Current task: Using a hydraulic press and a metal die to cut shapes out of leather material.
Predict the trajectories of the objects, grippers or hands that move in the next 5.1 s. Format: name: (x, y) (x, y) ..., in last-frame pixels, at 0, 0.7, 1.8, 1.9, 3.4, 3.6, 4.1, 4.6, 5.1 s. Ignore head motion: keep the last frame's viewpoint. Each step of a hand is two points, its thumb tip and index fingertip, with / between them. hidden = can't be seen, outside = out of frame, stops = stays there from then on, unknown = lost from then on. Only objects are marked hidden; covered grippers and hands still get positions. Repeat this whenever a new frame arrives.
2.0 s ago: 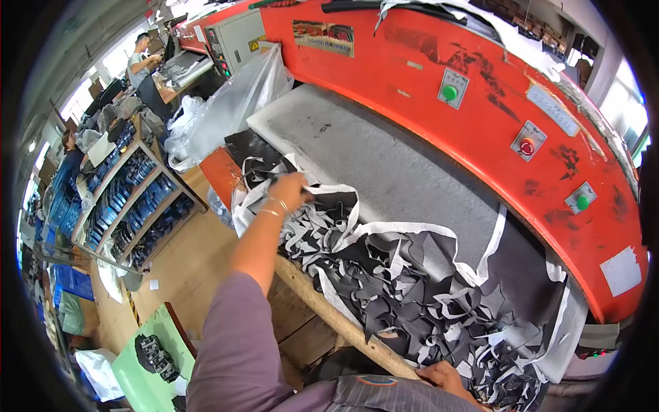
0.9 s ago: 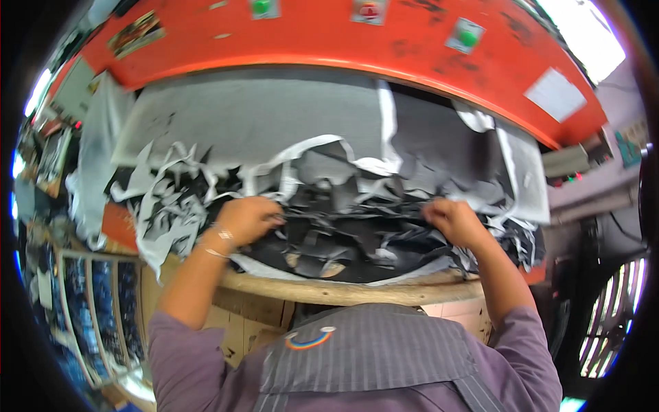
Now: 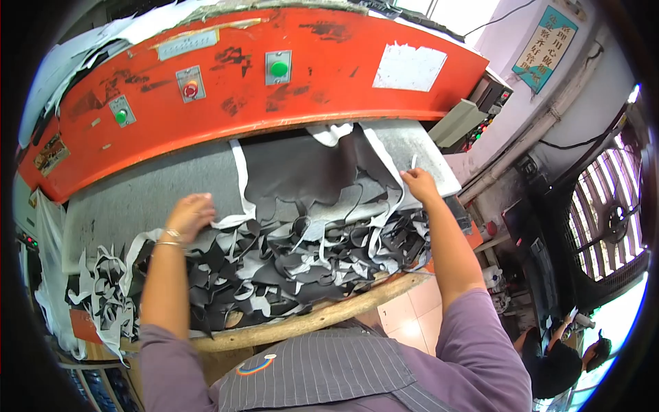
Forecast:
metal cutting die: hidden (403, 243) (441, 236) (440, 233) (245, 195) (244, 199) (243, 198) (239, 198) hidden
left hand: (207, 195)/(209, 198) (213, 200)/(202, 207) (244, 226)/(239, 218) (243, 221)/(240, 213) (216, 211)/(212, 189) (214, 212)/(214, 192) (214, 211)/(215, 194) (210, 213)/(204, 196) (75, 207)/(86, 216)
right hand: (399, 174)/(407, 175) (373, 176)/(383, 167) (455, 221)/(452, 217) (453, 218)/(451, 213) (263, 205)/(261, 180) (262, 208)/(261, 185) (262, 206)/(260, 183) (264, 205)/(267, 177) (267, 103)/(284, 67)

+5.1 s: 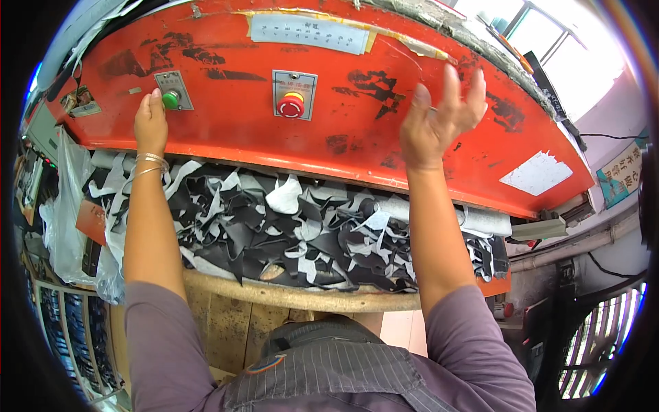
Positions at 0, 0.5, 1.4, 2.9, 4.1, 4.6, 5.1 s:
metal cutting die: hidden hidden (324, 153) (364, 165) stops
cut black leather piece: hidden hidden hidden (263, 152) (197, 167) stops
left hand: (158, 90)/(165, 106) (297, 297)/(291, 292) (311, 200)/(309, 184) (266, 152)/(262, 154) (327, 191)/(326, 184) (333, 188)/(339, 183) (330, 179)/(339, 168)
right hand: (427, 94)/(457, 77) (329, 317)/(333, 301) (317, 162)/(327, 145) (368, 187)/(377, 156) (361, 203)/(372, 170) (362, 198)/(376, 170) (364, 193)/(371, 167)

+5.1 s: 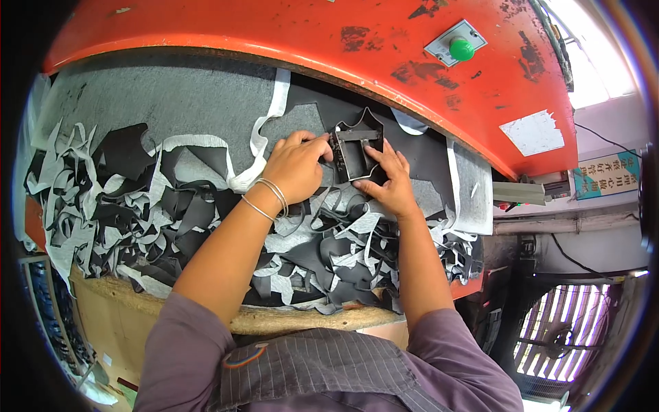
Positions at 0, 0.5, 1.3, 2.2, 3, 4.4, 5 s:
metal cutting die: (357, 148) (362, 151) hidden (378, 161) (417, 249) (407, 164) (410, 167)
left hand: (313, 166)/(327, 150) (315, 168)/(329, 151) (197, 248)/(189, 247) (333, 207)/(335, 181) (410, 225)/(400, 207) (368, 176)/(373, 142) (369, 177)/(373, 140)
right hand: (357, 185)/(369, 149) (360, 189)/(373, 148) (393, 279)/(402, 256) (349, 208)/(375, 169) (421, 265)/(416, 211) (409, 196)/(420, 173) (407, 194)/(422, 155)

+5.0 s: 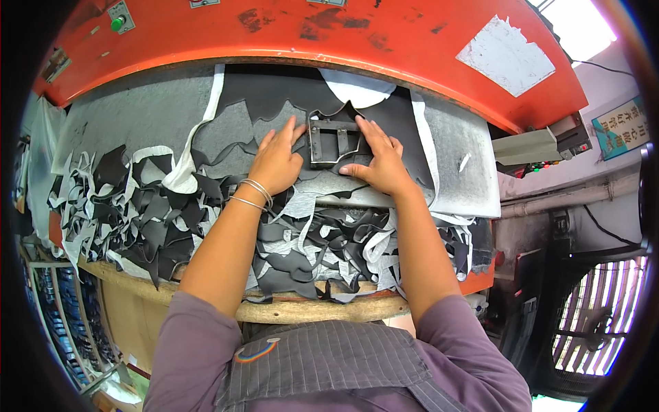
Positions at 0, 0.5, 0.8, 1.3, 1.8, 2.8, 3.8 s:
metal cutting die: (336, 138) (334, 135) (332, 141) hidden hidden (354, 117) (401, 127)
sliding press table with grey cutting board: (268, 185) (268, 185) (268, 185) (268, 185) (249, 170) (285, 170) (285, 170)
left hand: (292, 156)/(293, 117) (292, 155)/(295, 118) (248, 130)/(243, 98) (43, 105)/(38, 120) (253, 343)/(247, 331) (309, 173)/(309, 169) (309, 167)/(303, 148)
right hand: (343, 171)/(359, 123) (343, 165)/(355, 125) (355, 160)/(382, 118) (263, 74)/(325, 54) (305, 340)/(312, 322) (348, 128)/(353, 110) (422, 154)/(411, 145)

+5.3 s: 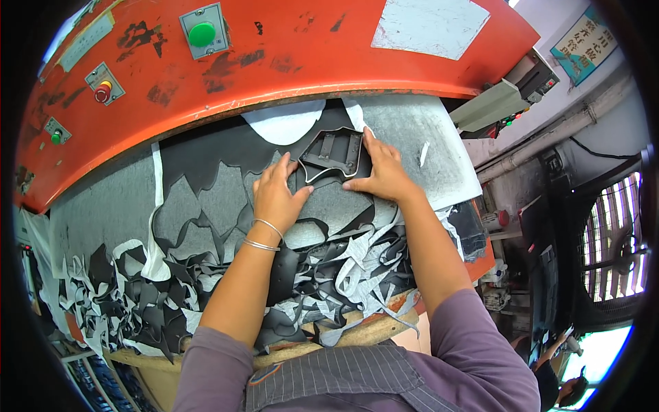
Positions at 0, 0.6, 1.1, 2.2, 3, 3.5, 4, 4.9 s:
metal cutting die: (332, 154) (329, 153) hidden (333, 200) (432, 171) (408, 241) (385, 293) (385, 293)
sliding press table with grey cutting board: (263, 227) (263, 227) (263, 227) (245, 213) (236, 213) stops
cut black leather piece: (283, 273) (283, 273) (283, 273) (283, 273) (283, 273) (283, 273) (283, 273) (292, 298)
cut black leather piece: hidden hidden hidden hidden (331, 173) (215, 197) (74, 237) (90, 285)
left hand: (308, 191)/(285, 154) (306, 193)/(284, 159) (58, 230)/(47, 237) (286, 382)/(280, 372) (301, 197)/(295, 170) (338, 197)/(315, 181) (82, 270)/(83, 244) (98, 294)/(97, 291)
right hand: (344, 189)/(370, 130) (339, 188)/(367, 133) (219, 222)/(259, 149) (341, 366)/(333, 347) (429, 196)/(422, 189) (362, 271)/(369, 240) (357, 227)/(364, 192) (292, 330)/(298, 321)

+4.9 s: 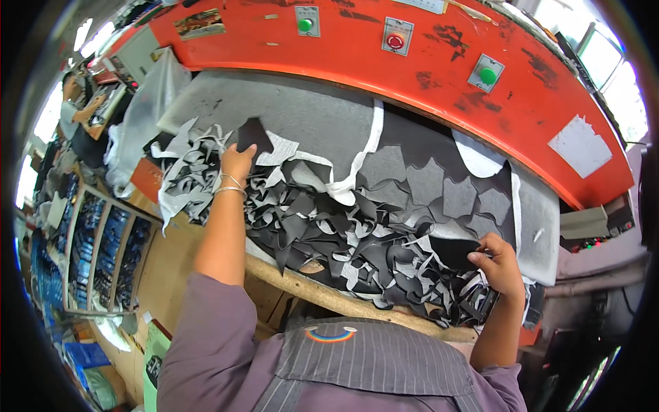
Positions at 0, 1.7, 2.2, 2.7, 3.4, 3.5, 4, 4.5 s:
metal cutting die: (476, 301) hidden hidden hidden (469, 301) (475, 302) (463, 200) (461, 200)
black leather sheet with white edges: (438, 152) (442, 155) (453, 175) (467, 189) (450, 177) (449, 175) (441, 162) (441, 162)
left hand: (255, 146)/(250, 144) (198, 393)/(195, 392) (370, 198)/(365, 177) (355, 221)/(352, 209) (414, 143)/(401, 141) (414, 145)/(402, 136) (413, 222)/(427, 207) (406, 227)/(419, 214)
right hand: (471, 259)/(478, 255) (511, 215)/(517, 207) (517, 260)/(519, 241) (483, 318)/(492, 299) (482, 290)/(479, 280) (497, 294)/(494, 283) (479, 193)/(480, 198) (475, 190)/(476, 191)

